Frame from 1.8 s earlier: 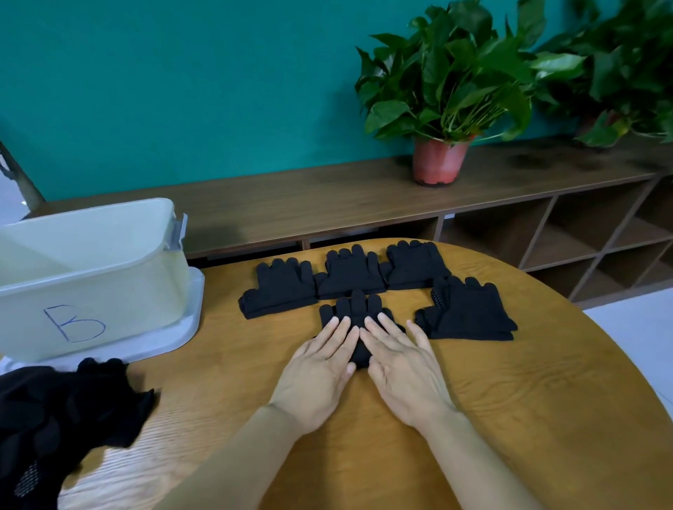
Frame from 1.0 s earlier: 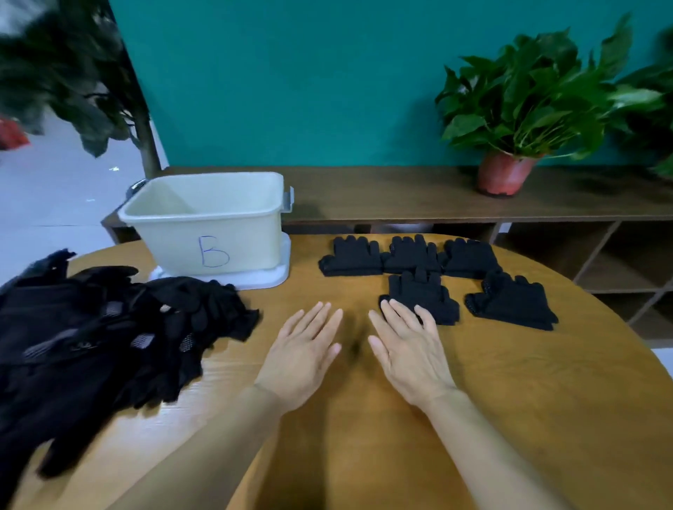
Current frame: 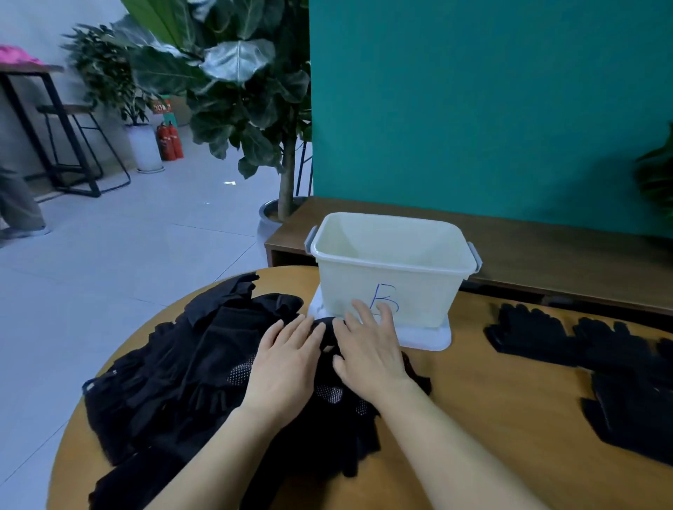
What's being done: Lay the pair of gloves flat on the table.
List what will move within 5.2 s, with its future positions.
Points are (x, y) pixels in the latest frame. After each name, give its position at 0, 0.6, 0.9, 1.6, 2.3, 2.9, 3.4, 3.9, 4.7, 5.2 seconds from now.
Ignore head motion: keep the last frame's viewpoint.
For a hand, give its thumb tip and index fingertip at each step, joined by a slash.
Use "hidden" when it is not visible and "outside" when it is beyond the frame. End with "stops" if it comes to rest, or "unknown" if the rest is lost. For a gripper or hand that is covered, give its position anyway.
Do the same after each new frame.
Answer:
black dotted work glove: (332, 352) (368, 348) (431, 400) (526, 425) (540, 464) (526, 468) outside outside outside outside
black dotted work glove: hidden hidden hidden hidden hidden (391, 375) (391, 375) (391, 375) (391, 375) (376, 361)
left hand: (311, 353)/(315, 333) (353, 338)/(348, 301) (453, 374)/(449, 372) outside (572, 432)/(525, 443) outside outside outside/(541, 504) (376, 436)/(365, 392) (355, 380)/(346, 357)
right hand: (342, 361)/(350, 344) (395, 320)/(381, 316) (487, 405)/(473, 402) (629, 469)/(562, 429) (629, 459)/(662, 491) outside outside outside (453, 440)/(440, 406) (390, 386)/(393, 377)

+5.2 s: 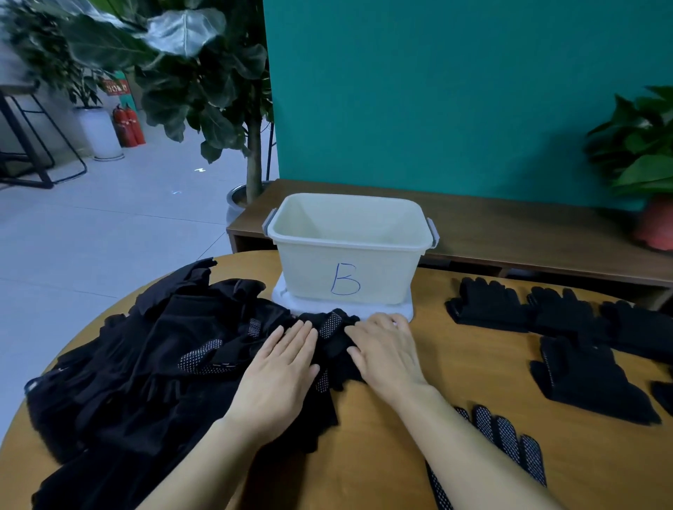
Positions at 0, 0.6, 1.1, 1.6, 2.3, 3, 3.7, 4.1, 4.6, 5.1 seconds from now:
black dotted work glove: (336, 339) (349, 320) (384, 373) (492, 470) (614, 428) outside outside outside outside outside
left hand: (314, 359)/(308, 337) (291, 333)/(284, 308) (347, 312)/(344, 285) (457, 385)/(440, 414) (557, 369)/(544, 379) outside outside/(616, 477) outside/(576, 482) (522, 495)/(481, 435) (357, 419)/(339, 378)
right hand: (351, 362)/(354, 354) (359, 280)/(352, 285) (403, 316)/(406, 340) (495, 393)/(549, 442) (612, 372)/(670, 413) outside outside/(657, 477) outside/(652, 478) (608, 506)/(589, 437) (407, 405)/(399, 366)

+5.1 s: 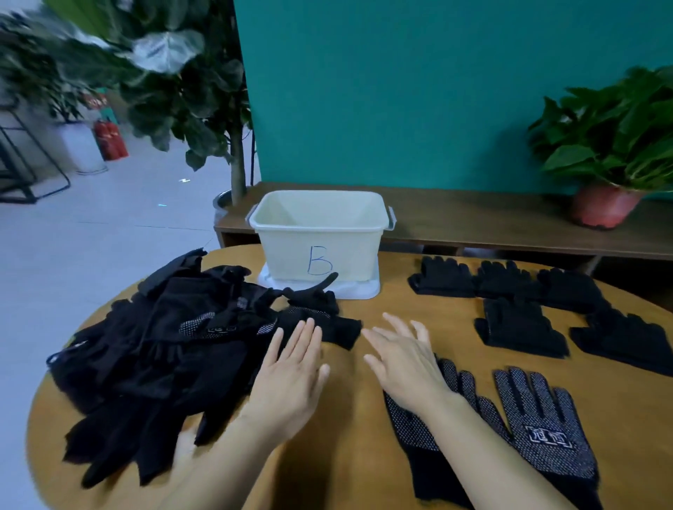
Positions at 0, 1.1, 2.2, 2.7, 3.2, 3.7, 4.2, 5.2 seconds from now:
black dotted work glove: (324, 328) (311, 283) (393, 296) (443, 344) (525, 356) (539, 323) (539, 359) (534, 423)
left hand: (325, 359)/(313, 335) (304, 258)/(312, 263) (402, 281)/(403, 264) (431, 317)/(434, 321) (515, 311)/(520, 334) (534, 285)/(535, 302) (533, 341)/(529, 354) (541, 484)/(531, 470)
right hand: (364, 347)/(359, 320) (317, 249)/(317, 253) (424, 263)/(406, 261) (459, 304)/(463, 318) (553, 313)/(546, 325) (565, 291)/(562, 304) (564, 346)/(608, 371) (577, 492)/(554, 449)

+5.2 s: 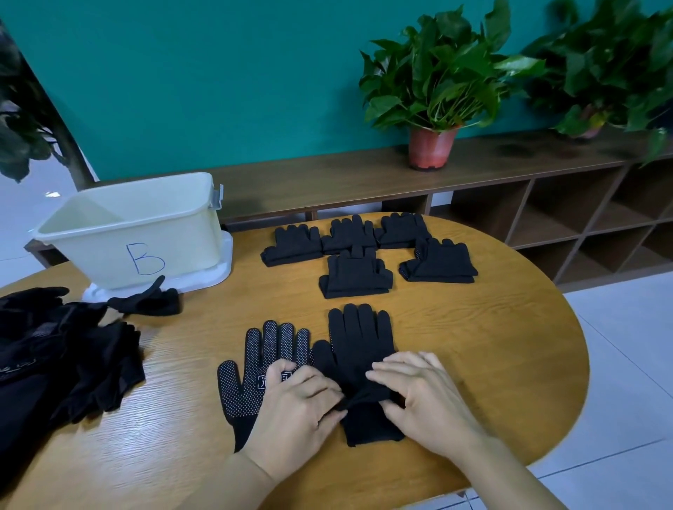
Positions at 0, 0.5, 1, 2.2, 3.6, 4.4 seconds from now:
black dotted work glove: (372, 429) (372, 429) (372, 429) (372, 429) (370, 411) hidden
black dotted work glove: (357, 358) (358, 363) (360, 367) (364, 371) (364, 363) (369, 347)
left hand: (349, 410)/(346, 401) (341, 409)/(346, 410) (343, 424)/(351, 415) (358, 364)/(345, 320) (349, 411)/(351, 398) (337, 346)/(334, 316)
right hand: (381, 405)/(365, 376) (389, 433)/(366, 408) (395, 419)/(377, 409) (358, 355)/(373, 316) (392, 421)/(379, 373) (400, 353)/(401, 342)

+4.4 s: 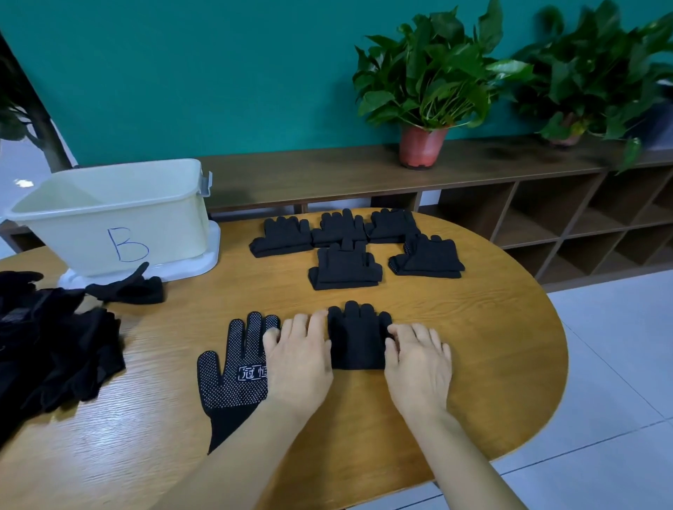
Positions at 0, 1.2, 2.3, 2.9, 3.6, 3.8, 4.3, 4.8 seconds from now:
black dotted work glove: (357, 339) (334, 321) (271, 269) (241, 278) stops
black dotted work glove: (129, 289) (129, 289) (129, 289) (129, 289) (132, 291) (125, 292) (154, 300) (170, 302)
left hand: (327, 336)/(324, 306) (322, 352)/(324, 315) (253, 296)/(261, 267) (87, 343)/(116, 296) (70, 337)/(85, 307) (68, 337)/(84, 309) (49, 337)/(65, 310) (127, 292)/(136, 283)
right hand: (389, 344)/(389, 333) (339, 340)/(337, 310) (290, 283)/(280, 259) (178, 316)/(179, 302) (166, 302)/(165, 310) (159, 301)/(158, 303) (179, 315)/(165, 302) (181, 273)/(181, 277)

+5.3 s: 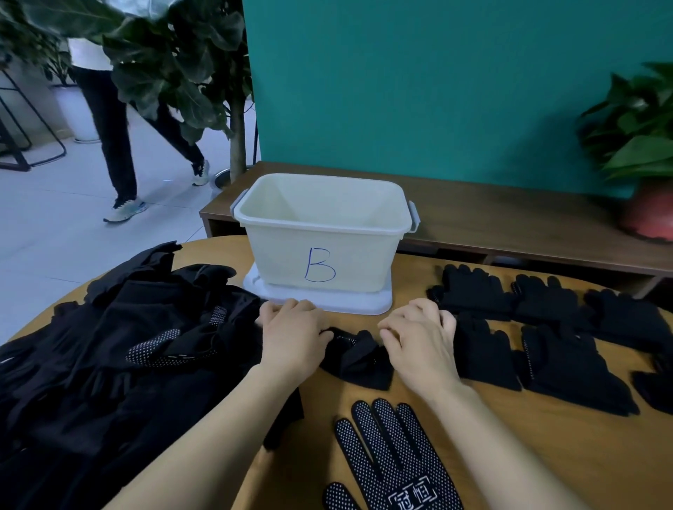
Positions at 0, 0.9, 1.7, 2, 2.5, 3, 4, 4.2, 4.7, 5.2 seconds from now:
black dotted work glove: (402, 482) (402, 482) (402, 482) (402, 482) (402, 482) (388, 479) outside stops
black dotted work glove: (357, 358) (402, 372) (399, 398) (371, 346) (376, 350) (376, 350) (495, 400) (513, 392) (491, 357) (489, 421)
left hand: (331, 318)/(326, 322) (378, 328)/(363, 339) (392, 360)/(346, 372) (364, 318)/(331, 336) (371, 322)/(380, 313) (380, 321)/(388, 319) (507, 360)/(516, 365) (506, 372)/(511, 356) (480, 336)/(486, 343) (473, 413)/(461, 424)
right hand: (385, 323)/(377, 327) (432, 324)/(439, 342) (424, 344)/(433, 370) (399, 315)/(412, 332) (406, 323)/(404, 324) outside/(398, 483) (543, 395)/(514, 379) (538, 364)/(526, 354) (511, 325)/(511, 312) (511, 413)/(504, 416)

